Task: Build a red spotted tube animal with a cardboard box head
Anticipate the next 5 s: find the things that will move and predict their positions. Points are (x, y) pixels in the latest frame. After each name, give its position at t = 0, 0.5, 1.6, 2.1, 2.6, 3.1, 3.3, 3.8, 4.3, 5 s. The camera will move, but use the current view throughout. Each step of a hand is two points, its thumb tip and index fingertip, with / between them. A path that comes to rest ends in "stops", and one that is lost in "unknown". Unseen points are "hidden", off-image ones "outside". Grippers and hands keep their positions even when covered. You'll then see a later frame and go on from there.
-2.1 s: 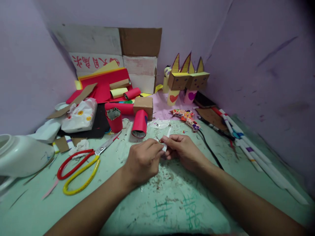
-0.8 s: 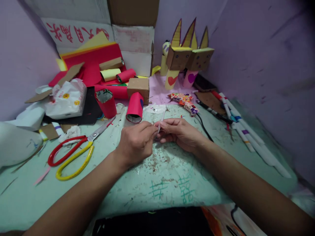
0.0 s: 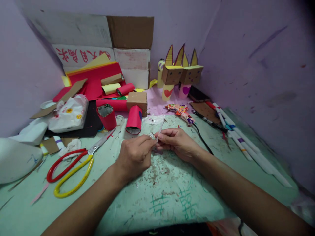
white tape backing strip: (156, 137) (158, 133) (145, 163) (144, 161) (143, 159) (142, 162) (143, 160) (140, 156) hidden hidden
tiny piece of tape: hidden hidden hidden hidden hidden hidden hidden (152, 152) (154, 140) (152, 143)
left hand: (150, 146)/(158, 144) (151, 146)/(156, 147) (155, 148)/(155, 152) (157, 147)/(156, 150) (157, 147)/(154, 151) (153, 147)/(154, 152) (155, 145)/(156, 148) (150, 143)/(147, 147) (135, 144)/(134, 147) (154, 145)/(152, 149)
right hand: (157, 136)/(155, 138) (156, 138)/(154, 141) (153, 142)/(156, 145) (156, 141)/(159, 146) (154, 144)/(156, 145) (154, 143)/(156, 146) (157, 143)/(158, 147) (160, 155)/(158, 161) (153, 139)/(157, 143) (151, 140)/(153, 146)

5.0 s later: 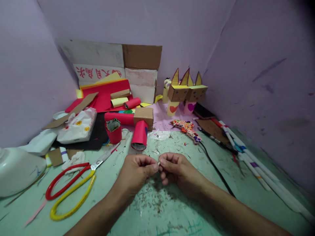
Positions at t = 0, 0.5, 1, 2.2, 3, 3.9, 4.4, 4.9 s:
left hand: (161, 166)/(159, 170) (159, 168)/(158, 171) (156, 164)/(155, 168) (155, 170)/(157, 174) (155, 171)/(155, 174) (157, 168)/(156, 171) (160, 166)/(157, 172) (151, 163)/(147, 172)
right hand: (158, 160)/(160, 166) (157, 161)/(159, 166) (162, 160)/(160, 158) (163, 173)/(157, 171) (163, 173)/(158, 176) (164, 168)/(159, 173) (164, 167)/(159, 170) (166, 165)/(164, 166)

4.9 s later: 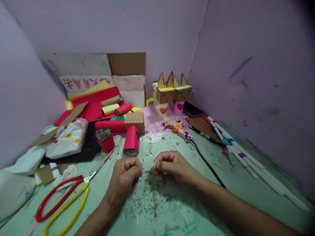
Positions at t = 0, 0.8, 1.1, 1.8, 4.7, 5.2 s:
scissors with red and yellow handles: (81, 184) (81, 184) (81, 184) (81, 184) (145, 175) hidden
tiny piece of tape: (155, 166) (148, 173) (149, 171) (153, 159) hidden hidden
left hand: (142, 168)/(139, 177) (148, 170)/(148, 178) (148, 171)/(148, 177) (147, 163)/(149, 172) (137, 184)/(146, 161) unknown
right hand: (157, 167)/(156, 169) (151, 176)/(150, 178) (153, 174)/(150, 176) (155, 164)/(151, 164) (162, 164)/(164, 162) (161, 164)/(162, 166)

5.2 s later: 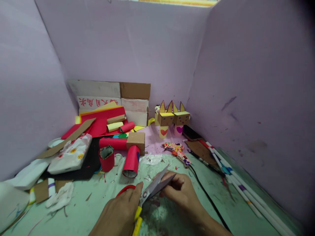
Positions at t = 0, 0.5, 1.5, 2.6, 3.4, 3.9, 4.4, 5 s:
scissors with red and yellow handles: hidden hidden (138, 197) (140, 209) (141, 205) stops
tiny piece of tape: hidden hidden (154, 192) (160, 187) (162, 181) (162, 180) hidden hidden
right hand: (159, 190)/(160, 192) (157, 188)/(156, 190) (153, 191)/(156, 194) (162, 189)/(159, 191) (163, 181)/(165, 184) (163, 182)/(163, 185) (163, 187)/(158, 189) (161, 189)/(157, 191)

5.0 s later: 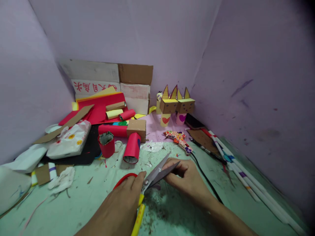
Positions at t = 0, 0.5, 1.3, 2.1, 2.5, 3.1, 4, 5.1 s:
scissors with red and yellow handles: (143, 188) (143, 190) (140, 184) (139, 186) (136, 186) (134, 187) stops
red tube animal with cardboard box head: (134, 141) (134, 141) (134, 141) (134, 141) (134, 141) (134, 141) (135, 137) (147, 156)
tiny piece of tape: hidden hidden hidden hidden (170, 155) (163, 157) hidden hidden
left hand: (136, 205)/(147, 174) (137, 208)/(148, 176) (122, 201)/(140, 170) (122, 203)/(140, 172) (123, 199)/(137, 178) (125, 196)/(135, 176) (141, 143)/(132, 147) (153, 169)/(145, 168)
right hand: (163, 175)/(159, 177) (162, 176)/(159, 179) (167, 173)/(160, 164) (159, 182)/(155, 182) (168, 157)/(170, 161) (167, 159)/(163, 159) (170, 155)/(165, 152) (176, 153)/(169, 132)

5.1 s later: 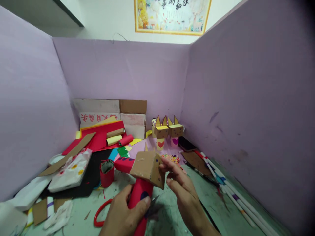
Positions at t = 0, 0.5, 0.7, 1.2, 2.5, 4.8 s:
red tube animal with cardboard box head: (144, 184) (136, 175) (134, 171) (134, 174) (136, 175) (139, 175)
left hand: (149, 196)/(143, 196) (141, 187)/(137, 177) (139, 185)/(134, 176) (138, 186)/(134, 177) (143, 189)/(136, 178) (142, 189)/(136, 179)
right hand: (166, 178)/(161, 159) (191, 186)/(186, 170) (192, 198)/(188, 185) (192, 205)/(184, 204) (207, 191)/(209, 197) (165, 209)/(158, 208)

